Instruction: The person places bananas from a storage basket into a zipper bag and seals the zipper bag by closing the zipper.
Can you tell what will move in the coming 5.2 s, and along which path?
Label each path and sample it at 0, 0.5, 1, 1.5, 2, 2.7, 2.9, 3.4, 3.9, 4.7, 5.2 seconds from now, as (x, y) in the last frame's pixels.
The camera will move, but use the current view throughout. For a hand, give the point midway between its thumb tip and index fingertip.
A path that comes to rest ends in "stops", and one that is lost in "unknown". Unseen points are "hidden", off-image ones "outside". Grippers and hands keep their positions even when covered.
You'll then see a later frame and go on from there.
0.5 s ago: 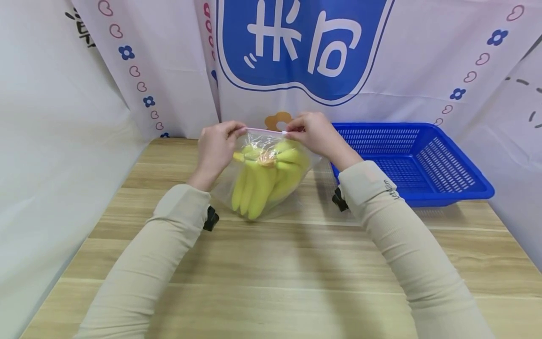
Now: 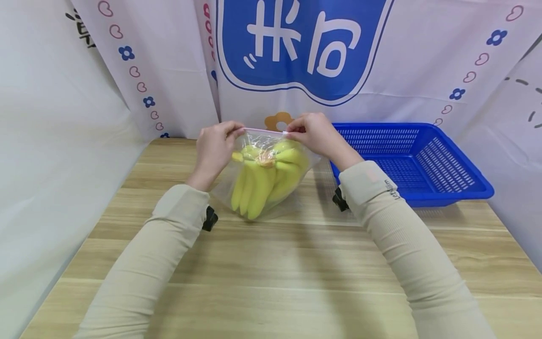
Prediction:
clear zipper bag: (263, 173) (262, 173) (263, 173) (264, 172) (264, 173) (264, 172) (264, 172) (265, 172) (264, 171) (261, 166) (270, 158)
bunch of yellow bananas: (252, 186) (251, 186) (251, 186) (251, 185) (251, 186) (250, 185) (251, 185) (250, 185) (249, 184) (250, 178) (257, 166)
left hand: (238, 130) (234, 130) (236, 130) (236, 129) (234, 130) (233, 130) (232, 129) (230, 130) (225, 130) (218, 144) (246, 164)
right hand: (279, 135) (284, 135) (286, 138) (287, 137) (291, 137) (301, 136) (304, 136) (314, 136) (309, 138) (298, 150) (293, 166)

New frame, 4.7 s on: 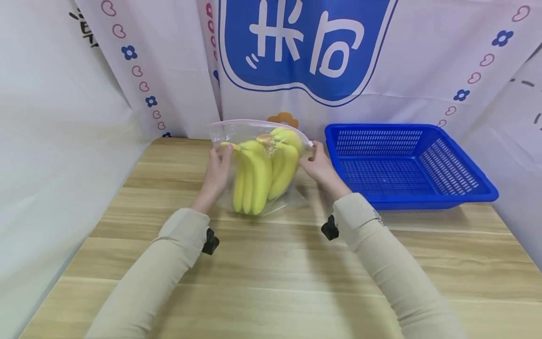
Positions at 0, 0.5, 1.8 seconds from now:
clear zipper bag: (263, 167) (272, 158) (245, 156)
bunch of yellow bananas: (252, 178) (258, 166) (234, 163)
bunch of yellow bananas: (285, 163) (289, 160) (262, 152)
left hand: (220, 144) (248, 165) (217, 158)
right hand: (300, 150) (294, 167) (260, 165)

